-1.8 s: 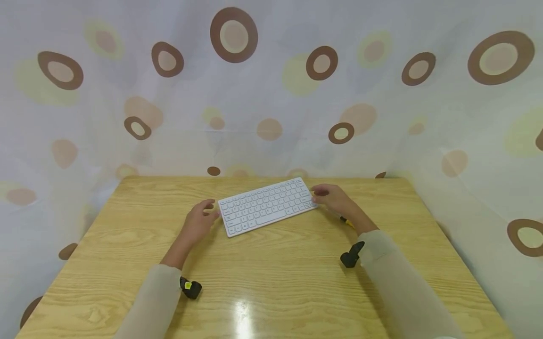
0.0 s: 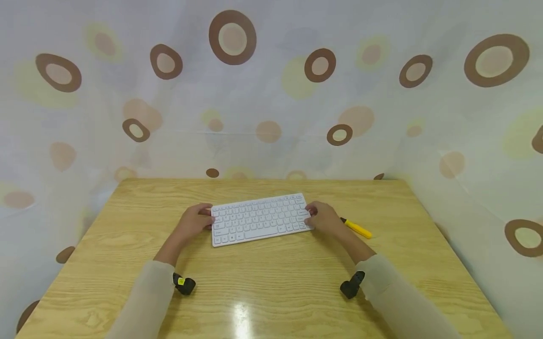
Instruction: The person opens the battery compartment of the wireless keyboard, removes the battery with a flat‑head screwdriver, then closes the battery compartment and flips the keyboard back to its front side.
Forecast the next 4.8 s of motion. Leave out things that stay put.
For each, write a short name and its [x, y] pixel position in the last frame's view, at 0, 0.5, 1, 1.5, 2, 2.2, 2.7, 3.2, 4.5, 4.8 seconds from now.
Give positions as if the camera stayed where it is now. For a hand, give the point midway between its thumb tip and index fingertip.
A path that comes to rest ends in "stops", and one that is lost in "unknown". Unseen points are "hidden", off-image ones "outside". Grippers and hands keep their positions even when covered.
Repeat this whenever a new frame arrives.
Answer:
white wireless keyboard: [260, 219] [268, 230] [275, 241] [279, 246] [279, 246] [278, 245] [270, 233] [267, 223] [269, 208] [268, 210]
left hand: [222, 210] [228, 217] [233, 224] [236, 227] [236, 226] [235, 223] [231, 204] [233, 187] [261, 154] [265, 153]
right hand: [310, 213] [320, 227] [329, 240] [334, 248] [336, 255] [335, 254] [325, 250] [318, 247] [293, 245] [287, 246]

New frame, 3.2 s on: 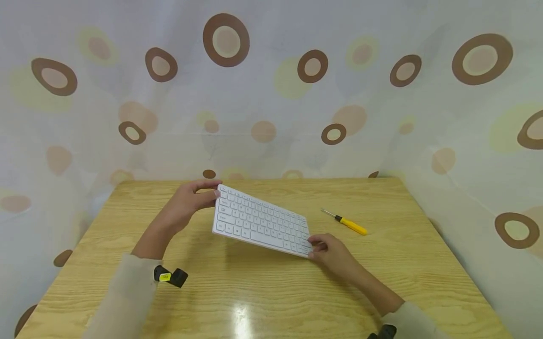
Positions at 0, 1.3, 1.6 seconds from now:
white wireless keyboard: [264, 222] [265, 207] [264, 209]
left hand: [229, 187] [256, 154] [260, 152]
right hand: [314, 244] [290, 244] [284, 245]

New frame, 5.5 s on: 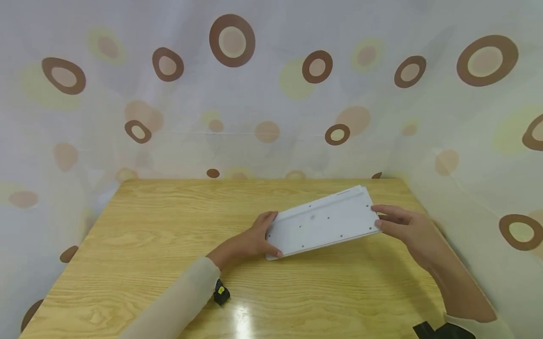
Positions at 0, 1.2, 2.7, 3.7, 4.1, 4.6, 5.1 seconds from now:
white wireless keyboard: [322, 223] [277, 239] stops
right hand: [375, 214] [330, 241] [321, 218] stops

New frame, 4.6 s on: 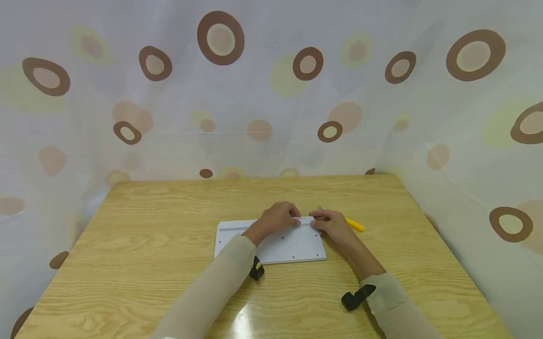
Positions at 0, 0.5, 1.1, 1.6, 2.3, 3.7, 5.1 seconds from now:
small white battery cover: [303, 219] [299, 216] [252, 205] [224, 208] stops
left hand: [305, 218] [302, 213] [258, 203] [231, 205] [235, 206] [294, 218] [295, 219]
right hand: [315, 216] [315, 216] [315, 217] [315, 217] [315, 217] [315, 216] [351, 219]

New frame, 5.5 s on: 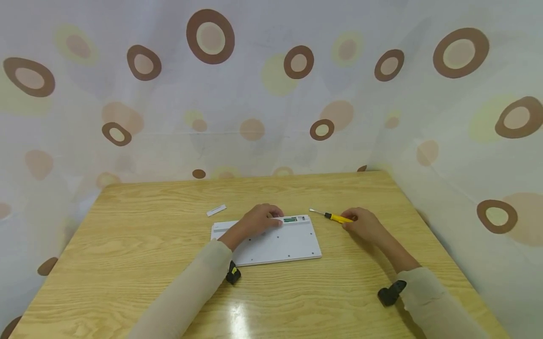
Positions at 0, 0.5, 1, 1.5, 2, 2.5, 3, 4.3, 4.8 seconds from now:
yellow-handled screwdriver: [335, 218] [337, 214] [337, 203] [329, 198] [311, 202] [309, 201] [303, 202] [323, 211] [323, 212]
right hand: [345, 218] [348, 212] [345, 193] [339, 184] [321, 185] [317, 186] [307, 186] [337, 201] [338, 204]

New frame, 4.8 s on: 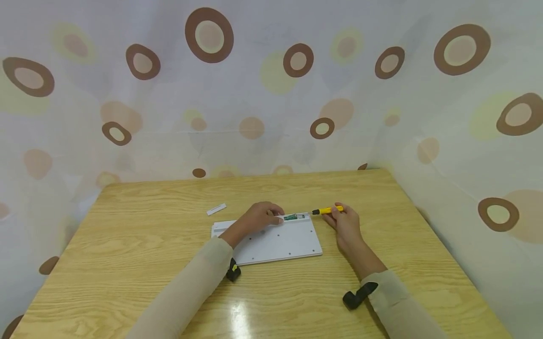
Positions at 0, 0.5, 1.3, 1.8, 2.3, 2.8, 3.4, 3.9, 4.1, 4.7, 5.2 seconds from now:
yellow-handled screwdriver: [323, 211] [326, 210] [324, 209] [325, 216] [326, 228] [354, 222] [365, 226] stops
right hand: [339, 203] [341, 201] [340, 201] [336, 212] [336, 227] [361, 224] [370, 229] [369, 228] [368, 222] [337, 209] [316, 210]

